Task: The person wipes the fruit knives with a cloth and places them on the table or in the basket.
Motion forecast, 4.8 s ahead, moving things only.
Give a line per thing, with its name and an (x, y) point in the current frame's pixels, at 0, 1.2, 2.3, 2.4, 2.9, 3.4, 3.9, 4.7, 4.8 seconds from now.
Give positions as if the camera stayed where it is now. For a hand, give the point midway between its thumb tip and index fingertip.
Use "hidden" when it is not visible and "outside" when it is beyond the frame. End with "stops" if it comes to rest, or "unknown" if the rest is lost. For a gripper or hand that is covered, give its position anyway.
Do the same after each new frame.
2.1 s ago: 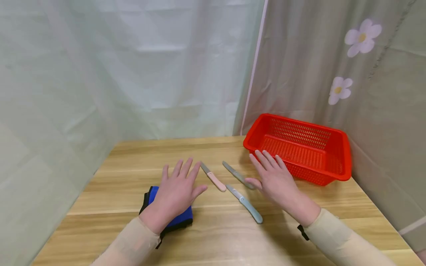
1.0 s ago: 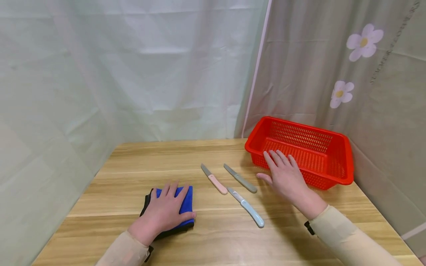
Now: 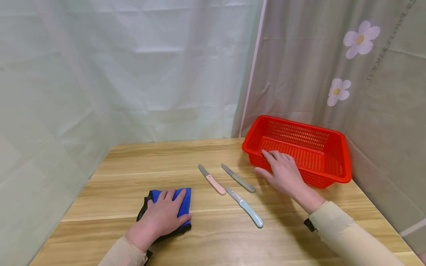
blue cloth with black edge: (184, 205) (182, 198) (180, 202) (179, 203) (178, 203) (179, 199) (179, 192) (191, 188) (192, 187)
red plastic basket: (297, 151) (279, 143) stops
left hand: (181, 204) (178, 202) (178, 204) (178, 204) (177, 206) (175, 204) (175, 195) (196, 177) (197, 177)
right hand: (253, 161) (250, 163) (249, 161) (249, 161) (249, 160) (250, 159) (245, 165) (232, 179) (231, 180)

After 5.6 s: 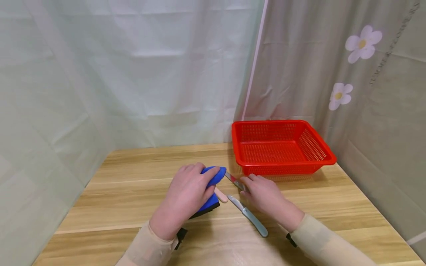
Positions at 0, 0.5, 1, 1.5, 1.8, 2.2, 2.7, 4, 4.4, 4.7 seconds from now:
blue cloth with black edge: (210, 201) (210, 201) (211, 202) (209, 198) (208, 194) (212, 193) (216, 195) (199, 187) (209, 189) (217, 195)
gray-green fruit knife: (239, 185) (240, 185) (240, 184) (240, 181) (240, 176) stops
left hand: (210, 178) (210, 177) (210, 178) (208, 174) (207, 169) (212, 168) (217, 173) (198, 165) (208, 167) (218, 173)
right hand: (234, 189) (234, 188) (237, 187) (238, 184) (237, 179) (234, 176) stops

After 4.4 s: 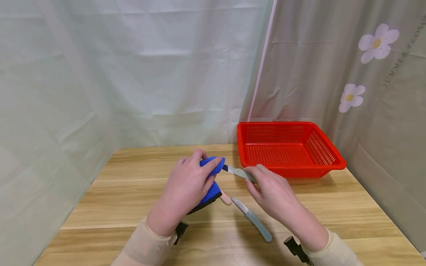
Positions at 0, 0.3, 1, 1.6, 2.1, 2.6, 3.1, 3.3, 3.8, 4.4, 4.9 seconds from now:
blue cloth with black edge: (212, 191) (220, 198) (216, 198) (207, 191) (201, 187) (203, 187) (205, 187) (206, 188) (211, 191) (220, 199) (220, 200)
left hand: (211, 168) (221, 176) (218, 175) (207, 169) (199, 165) (201, 165) (203, 165) (204, 165) (210, 168) (222, 176) (222, 176)

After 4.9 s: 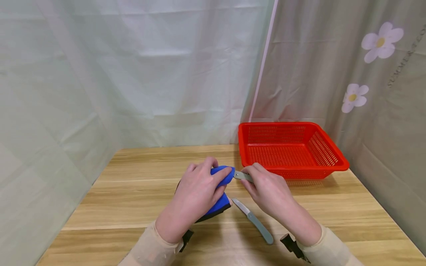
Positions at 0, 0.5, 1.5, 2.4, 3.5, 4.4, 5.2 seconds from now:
blue cloth with black edge: (220, 202) (213, 197) (207, 190) (219, 200) (209, 193) (205, 192) (202, 196)
gray-green fruit knife: (243, 176) (243, 175) (244, 173) (243, 175) (247, 174) (263, 160) (268, 150)
left hand: (222, 177) (214, 174) (206, 167) (221, 176) (209, 170) (204, 170) (201, 173)
right hand: (235, 180) (236, 179) (237, 178) (236, 180) (240, 179) (259, 166) (266, 157)

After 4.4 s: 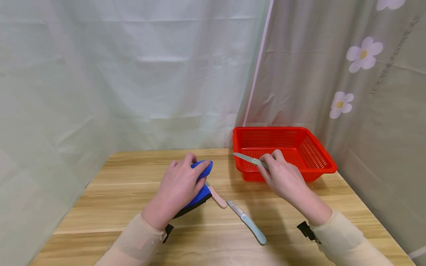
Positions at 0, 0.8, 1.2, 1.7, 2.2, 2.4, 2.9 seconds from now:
blue cloth with black edge: (202, 194) (198, 197) (196, 198) (194, 198) stops
gray-green fruit knife: (258, 162) (262, 153) (261, 150) (255, 149) (254, 157) (254, 160) (253, 163)
left hand: (201, 171) (198, 175) (194, 177) (192, 178) stops
right hand: (254, 168) (260, 159) (258, 156) (253, 160) unknown

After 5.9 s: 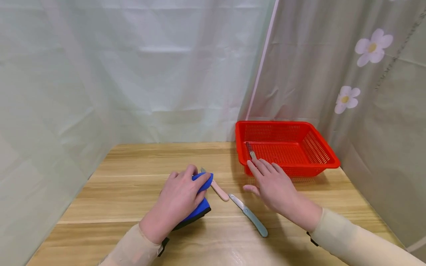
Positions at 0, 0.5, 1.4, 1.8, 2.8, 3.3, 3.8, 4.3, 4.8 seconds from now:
blue cloth with black edge: (202, 205) (203, 208) (204, 212) (206, 212) (211, 205) (214, 199) (212, 195) (217, 199) (221, 203)
light blue fruit knife: (249, 214) (249, 214) (249, 213) (249, 213) (256, 198) (249, 185) (244, 180) stops
left hand: (201, 183) (203, 187) (205, 190) (206, 190) (211, 183) (215, 176) (213, 173) (218, 176) (223, 179)
right hand: (240, 176) (241, 196) (244, 219) (245, 220) (253, 203) (244, 190) (238, 185) stops

